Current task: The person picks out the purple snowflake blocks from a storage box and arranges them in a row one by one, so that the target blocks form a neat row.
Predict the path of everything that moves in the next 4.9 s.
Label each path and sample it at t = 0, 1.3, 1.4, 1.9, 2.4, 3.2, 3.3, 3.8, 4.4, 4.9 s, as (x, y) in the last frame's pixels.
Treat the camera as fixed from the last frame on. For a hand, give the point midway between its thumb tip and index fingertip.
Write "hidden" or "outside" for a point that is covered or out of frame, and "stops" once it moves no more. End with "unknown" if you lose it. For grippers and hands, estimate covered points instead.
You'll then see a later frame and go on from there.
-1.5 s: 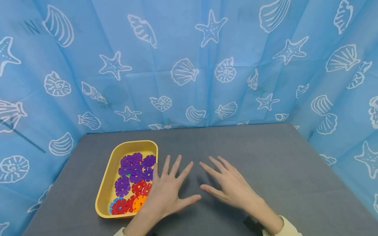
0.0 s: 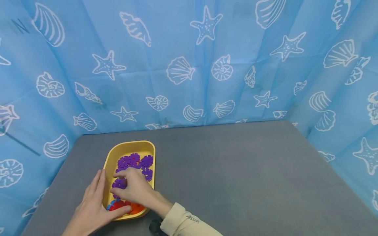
purple snowflake block: (120, 184) (118, 187) (117, 187) (117, 189) (116, 189) (128, 177) (133, 176) (151, 169) (172, 167) (173, 170)
right hand: (115, 183) (119, 189) (119, 189) (115, 191) (115, 190) (128, 178) (132, 177) (154, 169) (174, 168) (174, 171)

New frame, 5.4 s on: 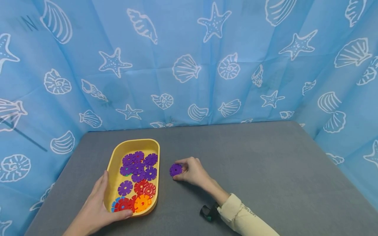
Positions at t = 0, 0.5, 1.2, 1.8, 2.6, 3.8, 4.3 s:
right hand: (178, 171) (178, 171) (177, 171) (153, 167) (122, 186) (127, 190) (125, 191)

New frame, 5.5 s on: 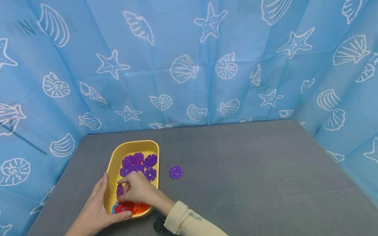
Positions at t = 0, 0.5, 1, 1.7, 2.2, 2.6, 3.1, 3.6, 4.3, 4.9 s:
purple snowflake block: (120, 191) (122, 183) (136, 185) (176, 172) (192, 169) stops
right hand: (120, 193) (122, 184) (137, 185) (180, 172) (195, 168) (194, 169) (194, 170) (178, 167) (131, 167) (135, 171)

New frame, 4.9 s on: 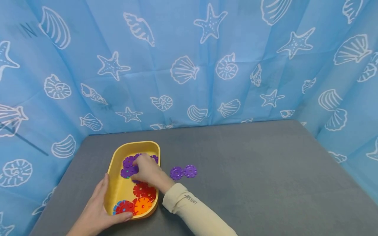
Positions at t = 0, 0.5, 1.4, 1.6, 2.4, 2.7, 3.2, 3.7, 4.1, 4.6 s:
purple snowflake block: (135, 171) (134, 174) (134, 178) (134, 178) (127, 172) (127, 171) (147, 170) (189, 162) (207, 166) (205, 169)
right hand: (136, 172) (135, 177) (134, 181) (133, 181) (126, 173) (126, 173) (147, 170) (190, 163) (208, 166) (206, 170)

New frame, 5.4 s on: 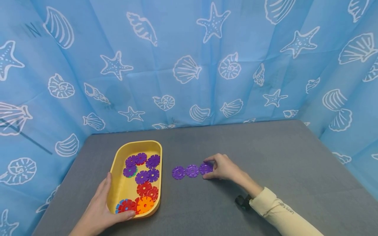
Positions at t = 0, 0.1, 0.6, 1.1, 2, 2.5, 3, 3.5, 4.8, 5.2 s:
purple snowflake block: (142, 177) (142, 177) (142, 177) (142, 177) (141, 177) (140, 177) (139, 178) (136, 182) (133, 183) (129, 182)
right hand: (207, 169) (207, 169) (190, 167) (161, 167) (133, 177) (141, 178) (143, 182) (139, 185) (131, 186) (128, 184)

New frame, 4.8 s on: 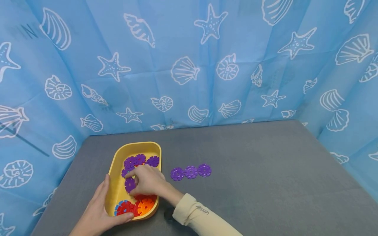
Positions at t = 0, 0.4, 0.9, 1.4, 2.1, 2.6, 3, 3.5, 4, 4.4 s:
purple snowflake block: (131, 185) (127, 184) (136, 180) (177, 168) (217, 166) (220, 168) stops
right hand: (129, 187) (126, 186) (137, 181) (178, 168) (219, 166) (221, 169) (220, 169) (213, 164) (168, 169) (139, 179)

